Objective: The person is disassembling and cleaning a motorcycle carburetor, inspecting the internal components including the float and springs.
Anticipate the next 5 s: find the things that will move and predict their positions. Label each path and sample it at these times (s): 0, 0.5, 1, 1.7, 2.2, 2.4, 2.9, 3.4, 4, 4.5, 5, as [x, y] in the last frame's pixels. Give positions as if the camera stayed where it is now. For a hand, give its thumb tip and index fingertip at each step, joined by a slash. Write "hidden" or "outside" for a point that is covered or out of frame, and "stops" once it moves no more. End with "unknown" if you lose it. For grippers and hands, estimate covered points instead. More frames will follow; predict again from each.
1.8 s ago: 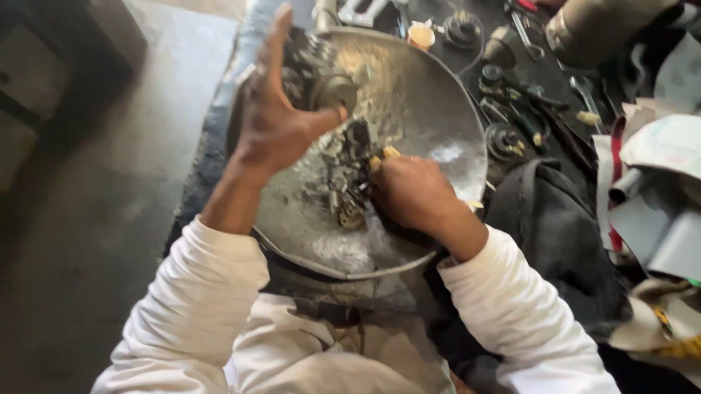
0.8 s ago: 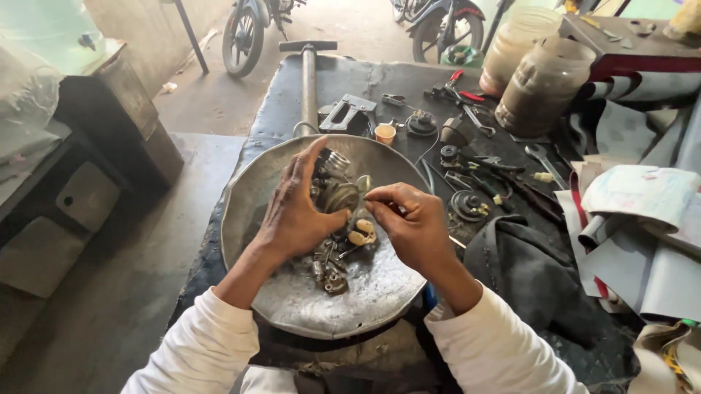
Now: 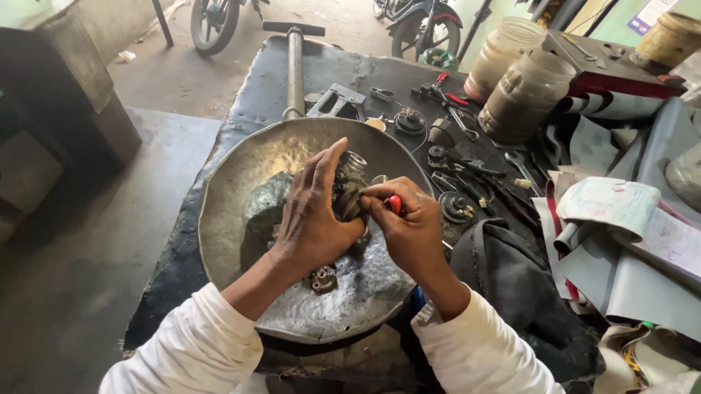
metal carburetor body: [349, 187] [349, 187] [348, 188] [351, 188] [352, 188] [353, 188] [351, 187] [274, 147] [283, 147] [290, 151] [297, 157]
small red-handled screwdriver: [395, 205] [389, 217] [387, 221] [380, 224] [378, 226] [383, 222] [380, 224] [368, 240] [356, 261] [345, 265] [359, 233]
left hand: [360, 219]/[340, 140] [359, 216]/[340, 142] [360, 215]/[340, 142] [364, 213]/[343, 142] [366, 217]/[344, 143] [372, 212]/[345, 144] [367, 213]/[342, 145] [291, 153]/[235, 117] [299, 153]/[257, 116] [306, 157]/[257, 117] [308, 160]/[265, 126]
right hand: [365, 201]/[365, 195] [364, 201]/[367, 195] [365, 201]/[367, 193] [365, 204]/[368, 193] [365, 205]/[371, 193] [366, 204]/[371, 194] [367, 204]/[372, 198] [361, 239]/[356, 232] [358, 269]/[341, 254] [348, 269]/[335, 257] [348, 243]/[339, 231]

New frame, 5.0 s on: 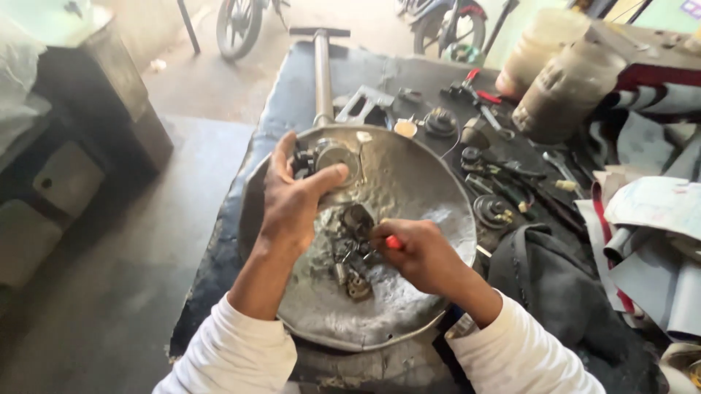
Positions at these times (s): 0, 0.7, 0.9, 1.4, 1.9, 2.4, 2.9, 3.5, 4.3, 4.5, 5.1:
metal carburetor body: [329, 166] [359, 180] stops
small red-handled screwdriver: [393, 243] [426, 212] [427, 212] [405, 230] [403, 233] [402, 233] [400, 231] [403, 232] [396, 233] stops
left hand: [341, 170]/[295, 135] [373, 195]/[326, 132] [377, 196]/[331, 132] [377, 195]/[332, 133] [376, 195]/[329, 133] [376, 195]/[330, 134] [375, 197]/[332, 135] stops
right hand: [381, 253]/[372, 241] [392, 210]/[390, 205] [392, 209]/[390, 206] [391, 215]/[393, 198] [391, 217]/[394, 201] [390, 220]/[391, 201] [390, 219]/[391, 204] [391, 219]/[392, 201] [389, 223]/[384, 205] [389, 222]/[383, 207] [377, 221]/[383, 213]

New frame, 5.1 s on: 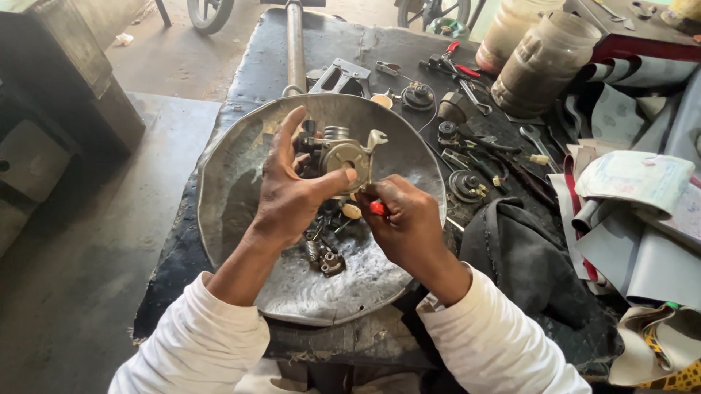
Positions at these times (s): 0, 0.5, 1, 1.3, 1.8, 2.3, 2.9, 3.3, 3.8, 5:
metal carburetor body: [337, 160] [314, 162] [311, 164] stops
small red-handled screwdriver: [378, 209] [408, 180] [400, 109] [363, 117] [362, 120] [356, 123] [352, 129] [353, 130] [354, 130] [347, 128]
left hand: [351, 175]/[306, 109] [309, 145]/[289, 125] [310, 143]/[303, 136] [314, 145]/[300, 134] [314, 146]/[298, 132] [316, 149]/[298, 132] [314, 150]/[297, 131] [317, 151]/[296, 131] [316, 150]/[296, 130] [312, 151]/[290, 135]
right hand: [359, 200]/[365, 192] [389, 184]/[378, 172] [398, 97]/[415, 39] [361, 109]/[374, 57] [362, 114]/[372, 67] [350, 119]/[365, 62] [348, 123]/[356, 69] [348, 124]/[357, 68] [351, 125]/[355, 65] [343, 130]/[350, 70]

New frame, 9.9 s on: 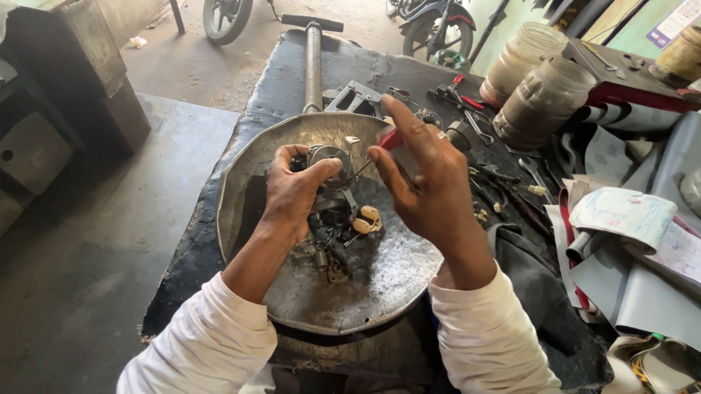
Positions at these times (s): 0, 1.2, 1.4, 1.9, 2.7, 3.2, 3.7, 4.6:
metal carburetor body: [330, 182] [327, 181] [321, 175] [313, 165] stops
left hand: [334, 162]/[312, 147] [333, 161]/[310, 146] [331, 157]/[303, 143] [330, 157]/[292, 144] stops
right hand: [375, 151]/[390, 101] [377, 148]/[392, 95] [381, 143]/[398, 98] [389, 142]/[408, 98] [396, 142]/[412, 103] [394, 144]/[410, 103] [394, 143]/[409, 108] [400, 144]/[410, 108]

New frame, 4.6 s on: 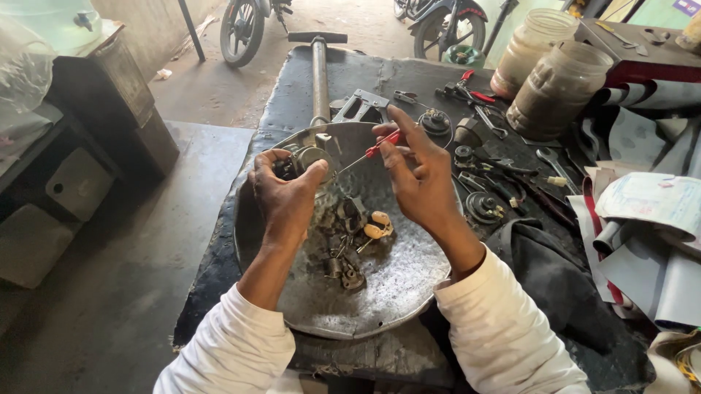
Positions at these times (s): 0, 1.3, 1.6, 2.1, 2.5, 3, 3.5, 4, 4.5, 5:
left hand: [322, 162]/[287, 154] [339, 172]/[308, 160] [343, 175]/[311, 161] [344, 176]/[313, 162] stops
right hand: [385, 145]/[391, 109] [394, 139]/[395, 119] [385, 144]/[384, 125] [385, 143]/[384, 127] [378, 146]/[387, 113] [376, 149]/[391, 110] [381, 142]/[392, 117] [380, 144]/[392, 109] stops

